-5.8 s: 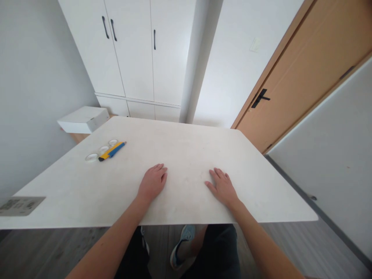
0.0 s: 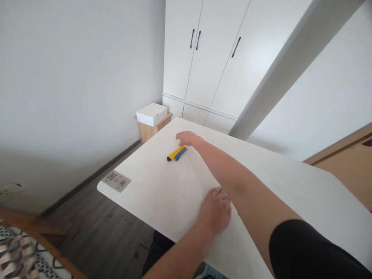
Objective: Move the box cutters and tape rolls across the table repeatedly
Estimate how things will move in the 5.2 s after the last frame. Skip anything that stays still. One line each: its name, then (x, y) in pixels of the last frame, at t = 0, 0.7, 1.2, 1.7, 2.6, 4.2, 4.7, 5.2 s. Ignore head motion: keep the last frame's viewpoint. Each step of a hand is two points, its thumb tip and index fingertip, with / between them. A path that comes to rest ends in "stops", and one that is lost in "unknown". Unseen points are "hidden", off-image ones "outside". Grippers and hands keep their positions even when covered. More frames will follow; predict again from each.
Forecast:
yellow box cutter: (175, 153) (175, 153) (175, 153) (175, 153) (175, 153) (175, 153) (181, 149) (207, 149)
clear tape rolls: (181, 141) (263, 203) (260, 204) (260, 204) (347, 232) (357, 238) stops
left hand: (231, 207)/(232, 202) (229, 206)/(230, 197) (230, 206)/(230, 198) (229, 206)/(230, 198) (229, 206)/(230, 198) (230, 206)/(232, 200) (229, 197)/(233, 194) unknown
right hand: (181, 145)/(176, 140) (266, 209)/(255, 197) (263, 209)/(252, 199) (262, 210)/(251, 198) (352, 243)/(335, 226) (250, 194)/(243, 194) (170, 157)/(168, 159) (214, 159)/(218, 154)

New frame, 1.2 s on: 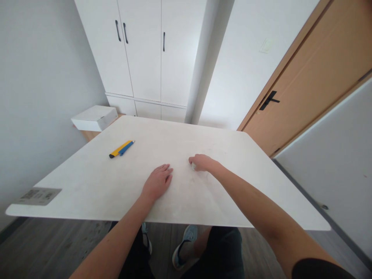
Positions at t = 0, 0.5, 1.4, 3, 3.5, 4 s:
yellow box cutter: (120, 149) (120, 149) (120, 149) (120, 149) (125, 143) (140, 135)
clear tape rolls: (194, 166) (194, 166) (246, 164) stops
left hand: (170, 175)/(173, 169) (170, 175)/(173, 170) (170, 175)/(173, 170) (170, 175)/(173, 170) (166, 168)/(171, 165) unknown
right hand: (196, 169)/(191, 165) (196, 169)/(190, 164) (248, 169)/(242, 163) (182, 160)/(181, 163) (111, 153)/(111, 156) (143, 141)/(147, 137)

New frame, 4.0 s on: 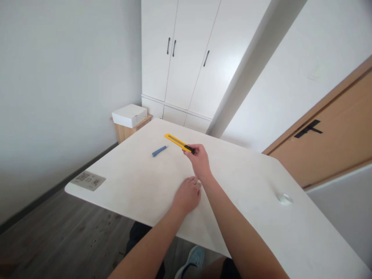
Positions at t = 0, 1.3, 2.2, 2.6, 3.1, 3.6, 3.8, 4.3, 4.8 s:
yellow box cutter: (180, 143) (290, 217) (293, 218) stops
blue box cutter: (159, 151) (159, 151) (159, 151) (165, 152) (174, 154) (270, 202) (312, 230) (315, 237) (340, 245)
right hand: (184, 150)/(188, 147) (301, 224)/(290, 215) (168, 157)/(170, 164) unknown

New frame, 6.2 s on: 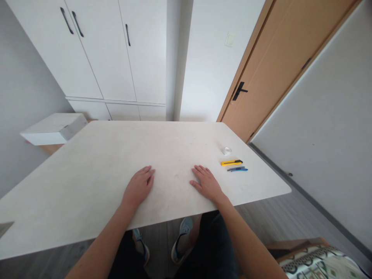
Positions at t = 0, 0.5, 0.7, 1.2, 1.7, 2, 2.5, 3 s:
blue box cutter: (237, 169) (237, 169) (237, 169) (237, 169) (237, 169) (237, 169) (237, 169) (233, 162)
right hand: (191, 182)/(190, 169) (191, 182)/(191, 169) (191, 181)/(191, 169) (191, 181)/(191, 169) (191, 181)/(191, 169) (191, 181)/(191, 169) (234, 167)/(229, 164) (238, 165)/(231, 161)

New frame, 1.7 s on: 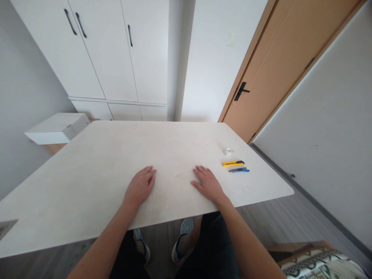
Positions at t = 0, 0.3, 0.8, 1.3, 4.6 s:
blue box cutter: (239, 170) (239, 170) (239, 170) (235, 162) (87, 151)
right hand: (192, 181)/(192, 170) (192, 182)/(192, 170) (236, 168)/(230, 165) (240, 166)/(233, 162) (108, 155)/(112, 151)

